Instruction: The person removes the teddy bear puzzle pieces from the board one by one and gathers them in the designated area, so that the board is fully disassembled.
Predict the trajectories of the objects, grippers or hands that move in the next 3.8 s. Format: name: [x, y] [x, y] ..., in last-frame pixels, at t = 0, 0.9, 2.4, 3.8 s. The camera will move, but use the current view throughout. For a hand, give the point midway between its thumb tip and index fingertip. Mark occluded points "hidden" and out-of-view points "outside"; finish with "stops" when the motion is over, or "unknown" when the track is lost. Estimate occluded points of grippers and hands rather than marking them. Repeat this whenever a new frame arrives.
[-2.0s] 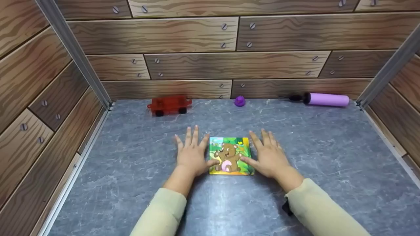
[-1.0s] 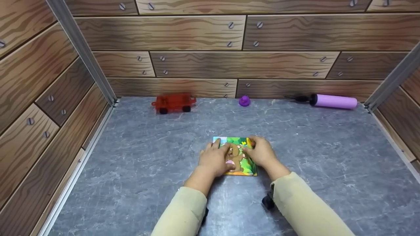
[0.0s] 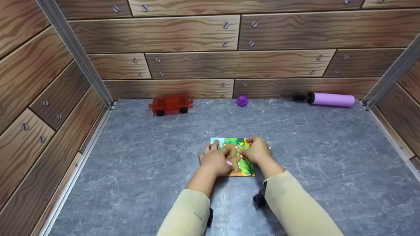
green and yellow corner puzzle piece: [242, 143] [243, 143] [258, 134] [261, 135]
right hand: [248, 148] [249, 148] [266, 134] [269, 135]

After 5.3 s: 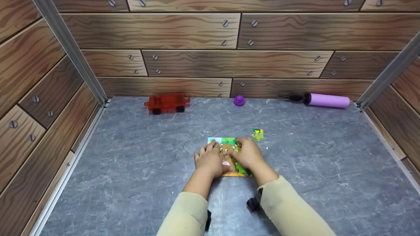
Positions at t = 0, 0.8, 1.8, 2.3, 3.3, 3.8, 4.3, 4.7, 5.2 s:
green and brown bear-head puzzle piece: [228, 143] [229, 143] [245, 134] [266, 128] [278, 133] stops
right hand: [238, 148] [238, 149] [252, 136] [274, 131] [285, 135] [284, 135] [275, 131] [242, 135] [226, 150]

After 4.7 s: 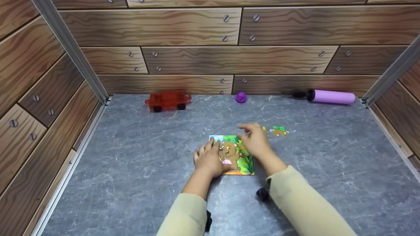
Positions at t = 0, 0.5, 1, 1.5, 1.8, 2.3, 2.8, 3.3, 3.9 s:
blue sky corner puzzle piece: [217, 138] [217, 138] [217, 138] [216, 141] [217, 141] [217, 142] [220, 139] [239, 126] [288, 115]
left hand: [232, 155] [232, 155] [232, 155] [224, 152] stops
right hand: [244, 133] [228, 148] [228, 149] [228, 149] [228, 149] [228, 148] [231, 144] [250, 132] [297, 120]

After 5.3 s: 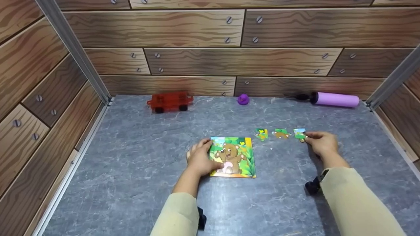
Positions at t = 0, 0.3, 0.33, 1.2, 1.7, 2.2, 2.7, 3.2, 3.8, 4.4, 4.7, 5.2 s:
leaves and bear-paw puzzle piece: [246, 156] [246, 156] [246, 156] [246, 156] [246, 156] [246, 156] [246, 156] [245, 156] [245, 154] [246, 154] [245, 153] [268, 139]
left hand: [224, 153] [224, 153] [224, 153] [225, 154] [224, 154] [225, 154] [230, 156] [237, 163] [237, 163] unknown
right hand: [309, 139] [309, 138] [309, 138] [294, 133] [262, 142] [251, 156] [251, 157] [251, 157] [252, 157] [254, 158] [255, 156] [277, 141]

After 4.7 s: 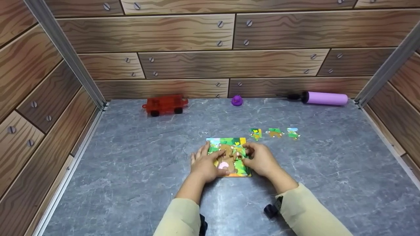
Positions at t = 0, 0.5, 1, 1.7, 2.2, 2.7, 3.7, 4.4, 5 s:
leaves and bear-paw puzzle piece: [240, 152] [262, 138] [295, 125] [310, 132] stops
right hand: [250, 155] [271, 140] [302, 127] [319, 132] [321, 135] [319, 134] [316, 133] [253, 138] [236, 155]

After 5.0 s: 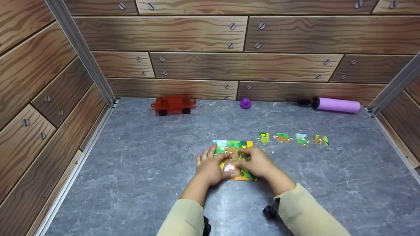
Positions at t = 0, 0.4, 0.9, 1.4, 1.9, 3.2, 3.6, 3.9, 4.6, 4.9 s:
brown bear-body puzzle piece: [232, 160] [233, 159] [233, 159] [233, 158] [233, 159] [250, 154] [261, 152] [265, 154] stops
right hand: [242, 158] [242, 162] [242, 162] [242, 162] [243, 161] [260, 155] [270, 155] [274, 156] stops

